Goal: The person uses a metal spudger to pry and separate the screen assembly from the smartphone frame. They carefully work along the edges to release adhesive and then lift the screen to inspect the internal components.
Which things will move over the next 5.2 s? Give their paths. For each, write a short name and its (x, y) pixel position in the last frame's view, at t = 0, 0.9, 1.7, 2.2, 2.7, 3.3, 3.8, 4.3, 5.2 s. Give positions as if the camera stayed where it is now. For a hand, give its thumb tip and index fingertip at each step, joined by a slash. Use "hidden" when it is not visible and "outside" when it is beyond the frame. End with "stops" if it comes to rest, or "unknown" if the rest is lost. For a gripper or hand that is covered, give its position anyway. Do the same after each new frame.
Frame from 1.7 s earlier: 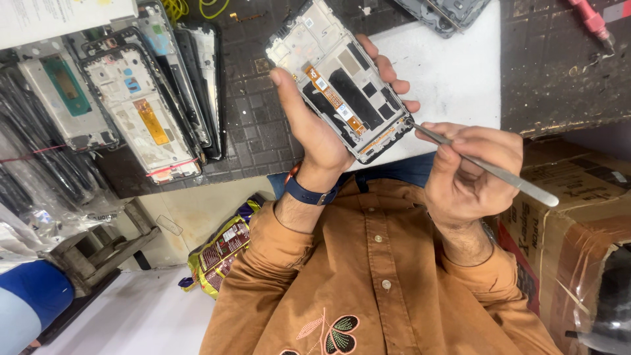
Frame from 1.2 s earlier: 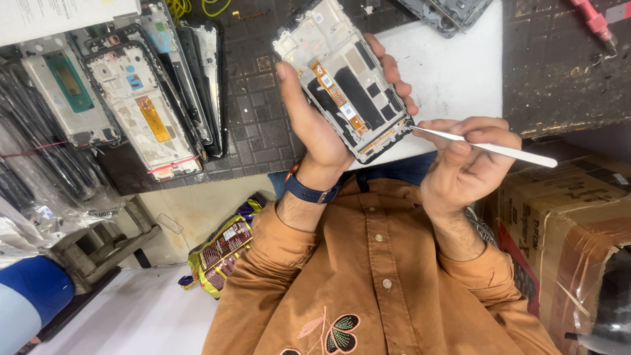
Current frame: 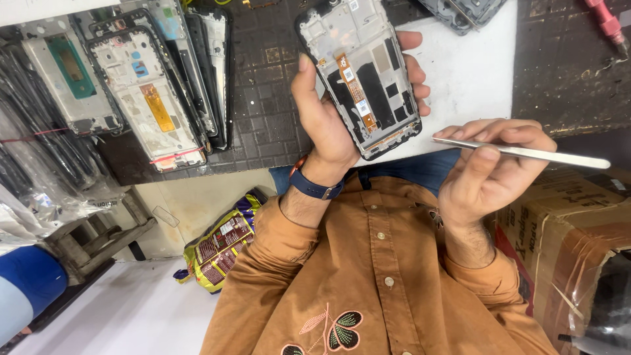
smartphone screen and frame assembly: (359, 74) (387, 54) (405, 60) (394, 62) (337, 85) (339, 82) (339, 85) (340, 85) (345, 84)
metal tweezers: (521, 152) (505, 140) (511, 135) (511, 132) (505, 137) (502, 130) (500, 129) (489, 116) (456, 70)
left hand: (296, 55)/(409, 48) (374, 67)/(367, 35) (369, 71)/(384, 36) (347, 54)/(378, 36) (321, 106)/(358, 83) (334, 92)/(382, 13) (336, 95)/(383, 17) (344, 105)/(385, 21) (349, 109)/(393, 29)
right hand: (495, 139)/(518, 122) (467, 125)/(497, 114) (474, 123)/(498, 113) (474, 123)/(497, 114) (482, 136)/(495, 126) (450, 132)/(460, 121) (441, 127)/(460, 119) (433, 117)/(452, 116) (428, 93)/(439, 80)

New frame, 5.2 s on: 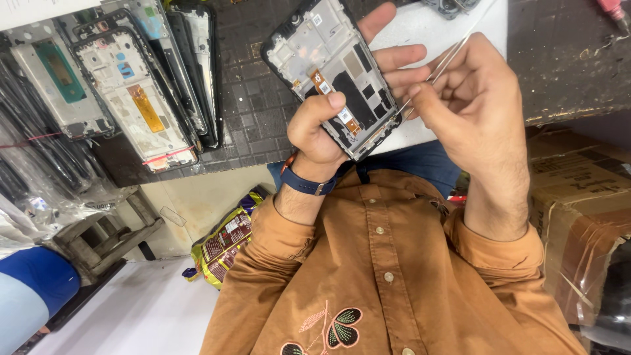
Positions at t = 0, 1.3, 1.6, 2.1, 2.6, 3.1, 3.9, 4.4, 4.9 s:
smartphone screen and frame assembly: (332, 77) (401, 57) (404, 60) (407, 67) (406, 67) (404, 68) (404, 61) (404, 62) (402, 47)
metal tweezers: (447, 57) (481, 94) (480, 100) (478, 105) (479, 106) (480, 105) (482, 107) (481, 108) (473, 115)
left hand: (336, 102)/(380, 18) (354, 66)/(386, 49) (361, 68)/(380, 39) (368, 67)/(382, 42) (373, 74)/(380, 40) (373, 77)/(379, 39) (354, 66)/(388, 62) (356, 74)/(387, 75) (368, 90)/(387, 61)
right hand: (419, 83)/(429, 68) (466, 103)/(449, 117) (463, 110)/(448, 127) (459, 116)/(445, 125) (467, 118)/(446, 132) (476, 119)/(451, 134) (467, 118)/(451, 126) (466, 119)/(454, 129) (462, 121)/(451, 128)

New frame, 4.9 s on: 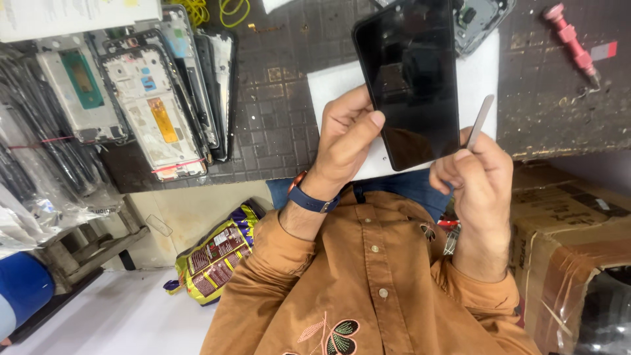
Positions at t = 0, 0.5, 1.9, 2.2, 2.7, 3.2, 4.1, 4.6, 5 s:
smartphone screen and frame assembly: (409, 82) (403, 82) (345, 86) (345, 89) (348, 92) (349, 95) stops
metal tweezers: (470, 146) (461, 170) (483, 157) (488, 144) (481, 125) (490, 149) (471, 100) (470, 100) (492, 149)
left hand: (378, 117)/(396, 92) (365, 104)/(391, 83) (304, 87)/(372, 39) (305, 86)/(376, 43) (304, 85)/(379, 43) (303, 84)/(382, 45) (311, 94)/(385, 53) (301, 86)/(380, 56) (301, 80)/(384, 54)
right hand: (460, 151)/(450, 157) (440, 163)/(439, 159) (440, 151)/(452, 148) (439, 148)/(456, 139) (448, 150)/(447, 144) (441, 138)/(461, 140) (430, 116)/(432, 114) (429, 116)/(432, 117) (431, 140)/(447, 135)

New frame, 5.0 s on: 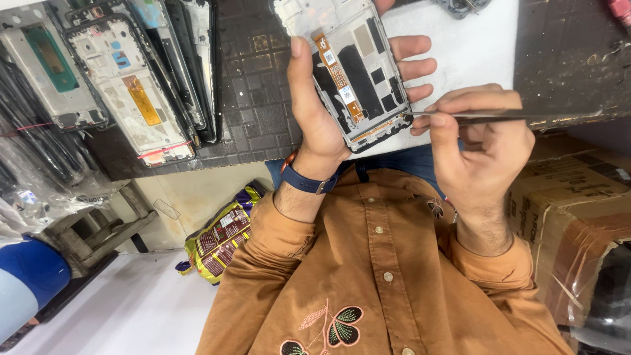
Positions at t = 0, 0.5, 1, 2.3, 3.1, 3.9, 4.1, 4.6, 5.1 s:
smartphone screen and frame assembly: (345, 65) (349, 63) (352, 64) (358, 69) (357, 68) (349, 70) (346, 70) (355, 69) (368, 70)
metal tweezers: (508, 115) (485, 143) (488, 144) (465, 101) (505, 149) (480, 156) (486, 153) (524, 133) (514, 125)
left hand: (286, 45)/(382, 9) (286, 39)/(384, 14) (290, 37)/(386, 23) (307, 40)/(399, 33) (300, 38)/(399, 43) (295, 60)/(400, 55) (294, 61)/(398, 54) (299, 54)/(398, 48) (316, 38)/(410, 53)
right hand: (437, 108)/(455, 101) (424, 122)/(442, 119) (423, 120)/(439, 116) (427, 106)/(438, 102) (449, 126)/(473, 120) (437, 121)/(465, 122) (444, 125)/(472, 124) (468, 122)/(488, 114) (451, 127)/(465, 112)

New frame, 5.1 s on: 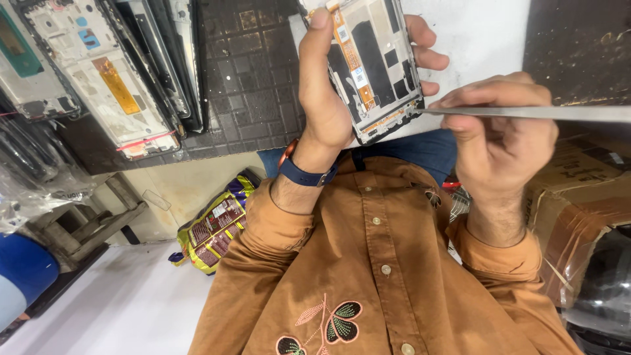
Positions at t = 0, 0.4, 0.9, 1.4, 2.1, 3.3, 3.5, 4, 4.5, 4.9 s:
smartphone screen and frame assembly: (367, 51) (371, 57) (376, 56) (374, 54) (363, 52) (360, 49) (359, 45) (351, 42) (352, 45) (353, 47)
metal tweezers: (527, 112) (503, 138) (492, 137) (428, 152) (436, 164) (525, 107) (550, 93) outside outside outside
small black phone component: hidden hidden hidden hidden hidden (451, 80) (471, 68) hidden hidden hidden
left hand: (309, 15)/(414, 32) (315, 1)/(421, 23) (321, 14)/(417, 39) (327, 15)/(408, 40) (311, 9)/(412, 22) (310, 19)/(403, 29) (310, 17)/(402, 20) (304, 18)/outside stops
right hand: (457, 115)/(473, 98) (433, 117)/(443, 113) (424, 114)/(435, 114) (416, 119)/(408, 111) (419, 133)/(414, 128) (488, 93)/(508, 96) (511, 79)/(529, 86) outside outside outside

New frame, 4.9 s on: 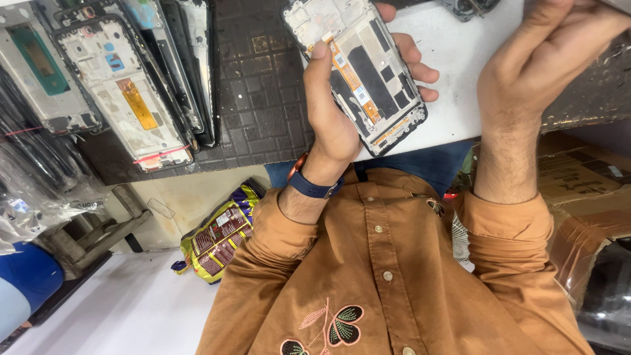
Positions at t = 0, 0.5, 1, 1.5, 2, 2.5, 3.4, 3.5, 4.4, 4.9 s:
metal tweezers: (617, 7) (616, 8) (576, 116) (511, 167) (498, 152) (488, 166) (455, 171) (458, 169) (452, 165) (463, 149)
left hand: (312, 46)/(391, 21) (306, 47)/(398, 20) (309, 45)/(405, 20) (318, 48)/(407, 23) (313, 50)/(404, 25) (310, 50)/(402, 26) (300, 48)/(386, 20) (300, 47)/(385, 21) (295, 52)/(387, 36) (293, 54)/(373, 19)
right hand: (552, 6)/(558, 7) (557, 14)/(567, 7) (549, 117)/(571, 95) (469, 166)/(474, 148) (451, 138)/(479, 124) (434, 127)/(476, 119) (426, 151)/(455, 148) (428, 154)/(457, 149) (423, 139)/(457, 131) (432, 123)/(457, 118)

